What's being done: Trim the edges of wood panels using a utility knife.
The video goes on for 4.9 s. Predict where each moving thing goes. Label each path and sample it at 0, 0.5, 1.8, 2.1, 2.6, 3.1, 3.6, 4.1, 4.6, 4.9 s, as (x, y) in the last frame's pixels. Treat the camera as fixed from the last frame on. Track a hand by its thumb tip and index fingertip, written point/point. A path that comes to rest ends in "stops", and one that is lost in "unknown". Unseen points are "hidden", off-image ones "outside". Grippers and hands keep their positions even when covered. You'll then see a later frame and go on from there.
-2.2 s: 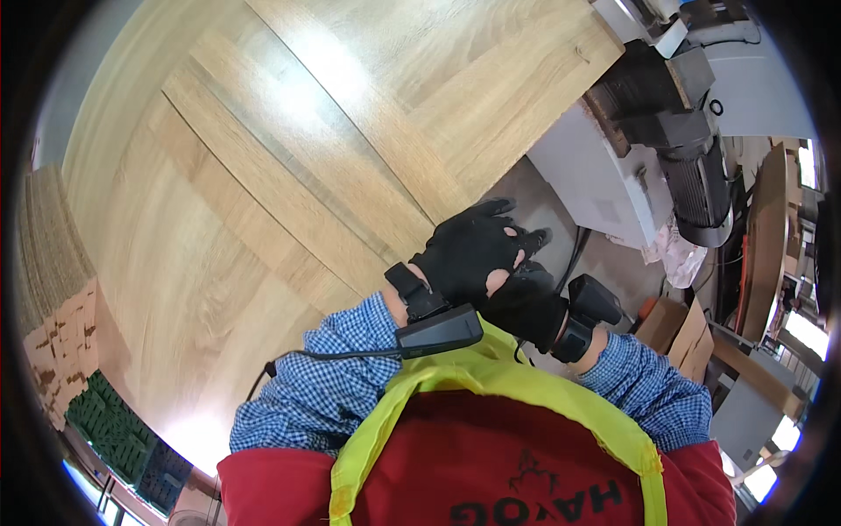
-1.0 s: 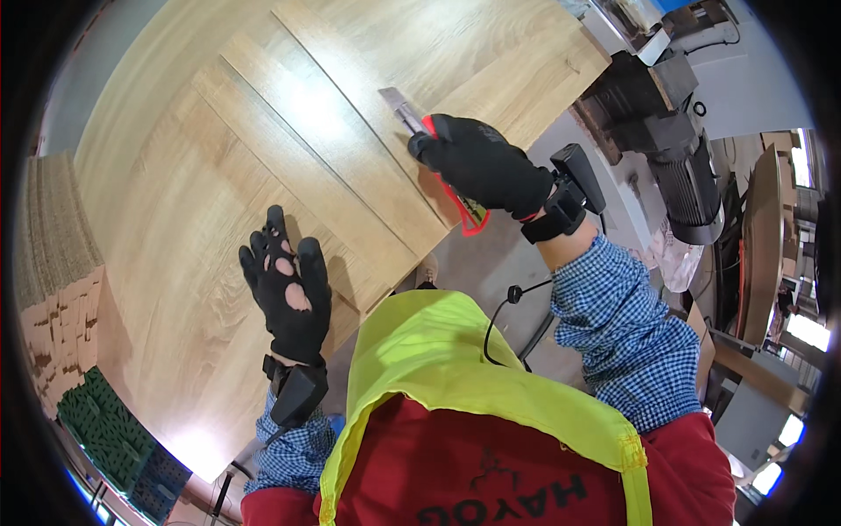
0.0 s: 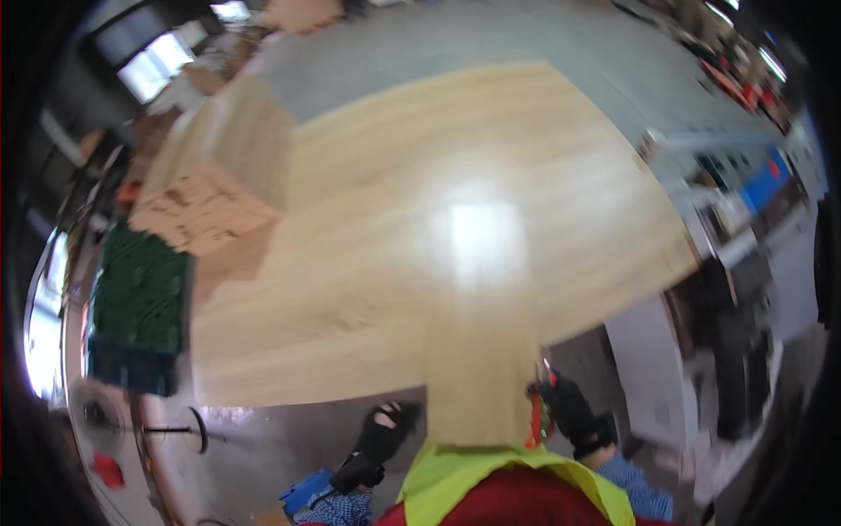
red utility knife: (539, 401) (521, 381) (219, 124) (224, 135) (223, 131) (360, 260) (492, 384) (581, 412) (605, 363) (607, 325)
bundle of light wood strips: (481, 335) (471, 314) (202, 132) (210, 132) (214, 122) stops
left hand: (411, 415)/(414, 407) (448, 395)/(451, 383) (183, 171)/(176, 150) (173, 134)/(169, 121) (196, 169)/(189, 159) (196, 179)/(188, 156) (381, 271)/(369, 246) unknown
right hand: (541, 387)/(533, 382) (521, 380)/(512, 382) (207, 108)/(211, 119) (213, 122)/(220, 131) (212, 122)/(223, 132) (358, 239)/(356, 249) (495, 365)/(488, 371) (588, 398)/(577, 400) (603, 357)/(596, 364) (601, 319)/(598, 329)

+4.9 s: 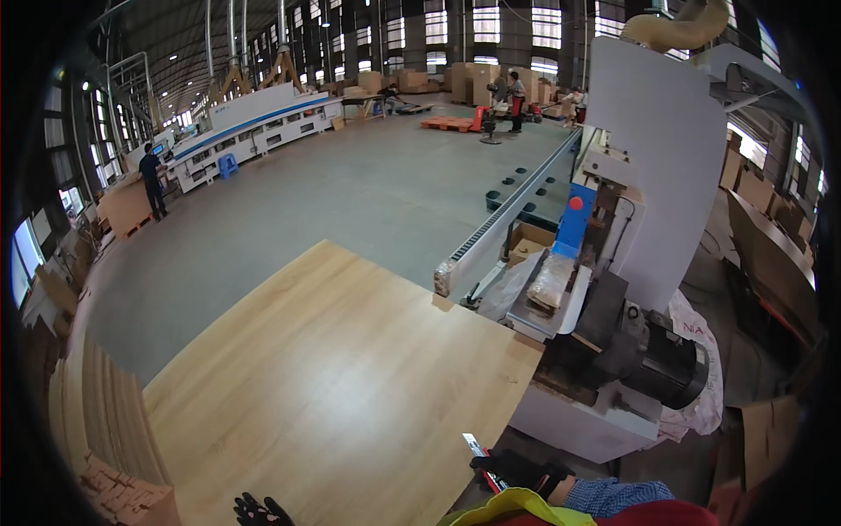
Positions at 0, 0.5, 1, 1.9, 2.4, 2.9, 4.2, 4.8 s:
red utility knife: (484, 464) (479, 412) (472, 392) stops
right hand: (474, 465)/(479, 471) (469, 406)/(470, 414) (461, 386)/(461, 394) stops

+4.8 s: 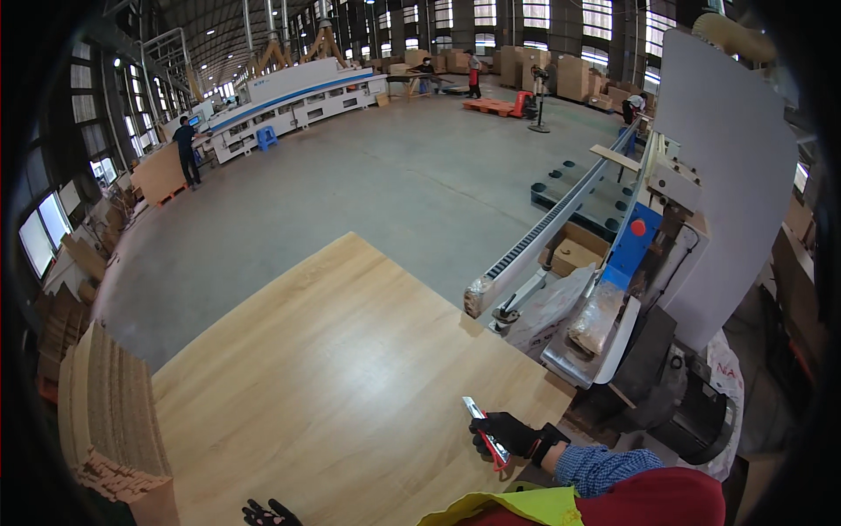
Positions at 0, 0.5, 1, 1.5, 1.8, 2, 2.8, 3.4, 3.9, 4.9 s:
red utility knife: (486, 434) (486, 434) (484, 433) (485, 433) (485, 435) (484, 436) (547, 421) (590, 287) (504, 350) outside
bundle of light wood strips: (615, 158) (615, 158) (615, 158) (615, 158) (615, 158) (615, 158) (615, 158) (548, 270) (470, 345) (308, 509)
left hand: (272, 502)/(251, 502) (273, 502)/(251, 502) (272, 502)/(250, 502) (272, 502)/(250, 502) (272, 501)/(250, 501) (271, 502)/(249, 502) (269, 500)/(247, 502) (458, 393)/(449, 378) (444, 385)/(444, 380) (284, 520)/(254, 501)
right hand: (476, 423)/(477, 431) (476, 423)/(475, 432) (477, 422)/(476, 432) (476, 423)/(477, 432) (476, 423)/(476, 432) (475, 423)/(475, 432) (539, 409)/(538, 417) (576, 274)/(584, 281) (493, 339)/(497, 343) outside

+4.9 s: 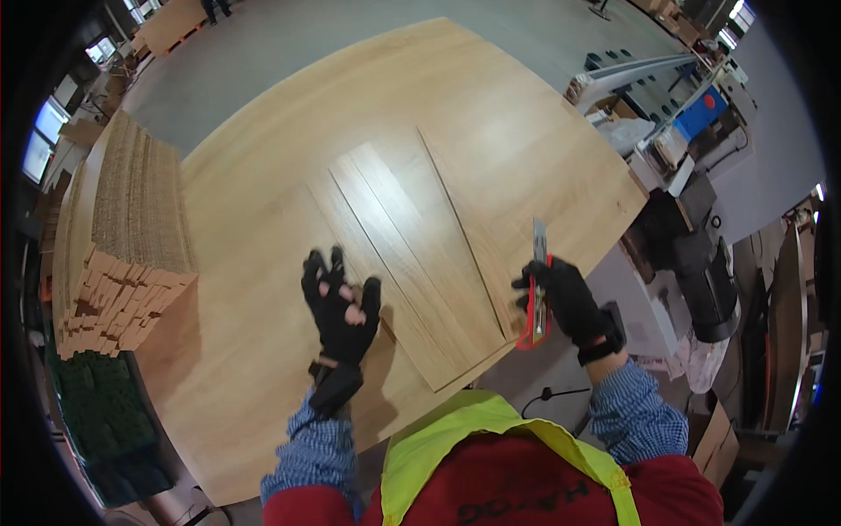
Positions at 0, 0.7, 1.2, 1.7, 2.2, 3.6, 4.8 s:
red utility knife: (537, 287) (481, 395) (489, 388) (496, 380) (504, 372) (497, 379) (510, 377)
bundle of light wood strips: (410, 256) (421, 279) (415, 281) (415, 281) (427, 286) (422, 273) (420, 289)
left hand: (369, 282)/(338, 251) (404, 272)/(380, 237) (486, 356)/(491, 328) (511, 409)/(523, 388) (432, 283)/(406, 244) (459, 306)/(446, 272) (456, 299)/(441, 257)
right hand: (534, 265)/(527, 274) (482, 408)/(488, 388) (485, 413)/(485, 405) (484, 419)/(482, 415) (503, 384)/(512, 375) (505, 390)/(509, 380) (512, 383)/(519, 376)

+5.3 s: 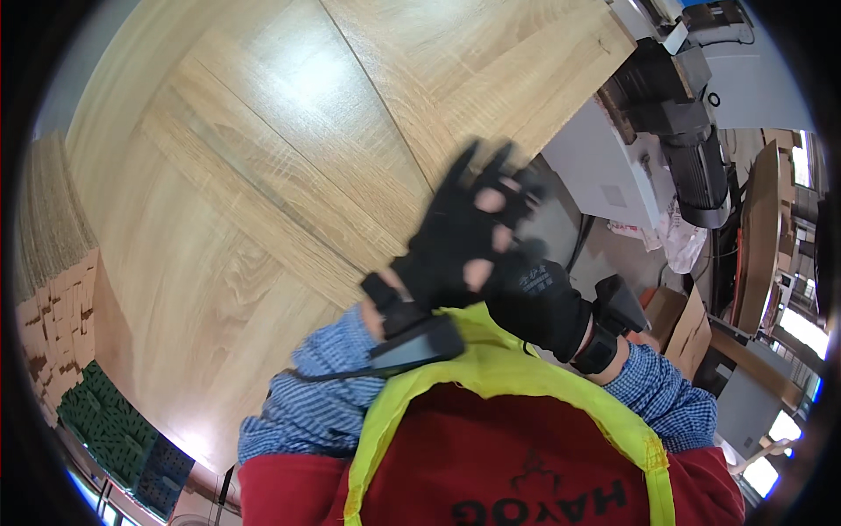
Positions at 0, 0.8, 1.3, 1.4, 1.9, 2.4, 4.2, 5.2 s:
red utility knife: (474, 270) (485, 258) (458, 279) (449, 294) (421, 321) (430, 325) hidden (491, 127)
bundle of light wood strips: (309, 151) (305, 155) (300, 198) (305, 216) (295, 239) (283, 211) (295, 158) (295, 158)
left hand: (513, 244)/(528, 194) (331, 136)/(270, 98) (322, 206)/(262, 168) (322, 218)/(258, 181) (312, 275)/(315, 256) (274, 261)/(310, 237) (455, 285)/(462, 238) (255, 309)/(220, 290)
right hand: (493, 272)/(500, 267) (489, 268)/(494, 257) (443, 300)/(459, 285) (434, 315)/(447, 304) (396, 355)/(416, 348) (403, 352)/(419, 348) (439, 307)/(445, 285) (466, 97)/(480, 111)

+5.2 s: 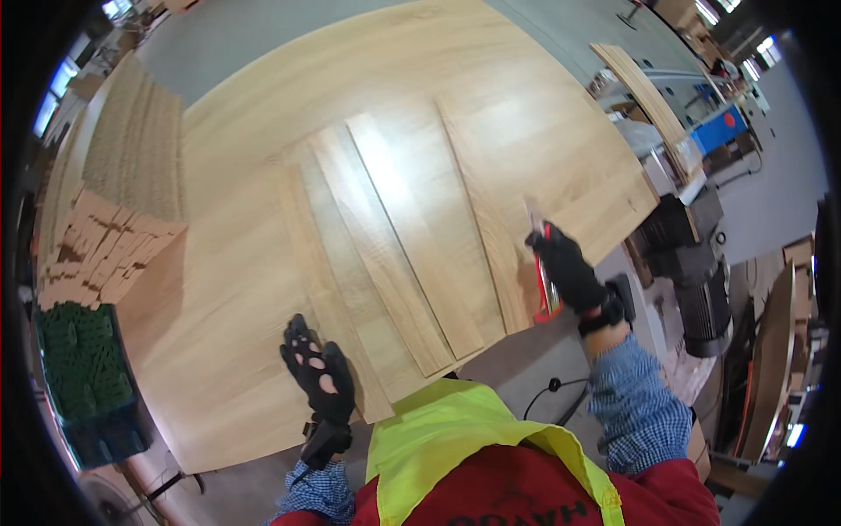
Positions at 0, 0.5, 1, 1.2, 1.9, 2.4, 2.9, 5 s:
red utility knife: (541, 263) (414, 274) (438, 300) (450, 314) (679, 132) (617, 135) (536, 184) (546, 159)
bundle of light wood strips: (401, 243) (355, 254) (194, 364) (256, 301) stops
bundle of light wood strips: (647, 103) (647, 103) (647, 103) (647, 103) (651, 95) (619, 93) (524, 124) hidden
bundle of light wood strips: hidden hidden (723, 72) (723, 72) (723, 72) (723, 72) (723, 72) (556, 106)
left hand: (326, 346)/(304, 319) (388, 314)/(325, 284) (247, 426)/(213, 410) (242, 350)/(206, 329) (634, 133)/(634, 134) (566, 131)/(541, 118) (514, 197)/(468, 166) (482, 169)/(452, 147)
right hand: (530, 239)/(536, 251) (402, 269)/(419, 267) (264, 392)/(264, 379) (409, 261)/(405, 287) (671, 117)/(671, 125) (611, 116)/(610, 123) (533, 169)/(539, 171) (539, 141)/(551, 142)

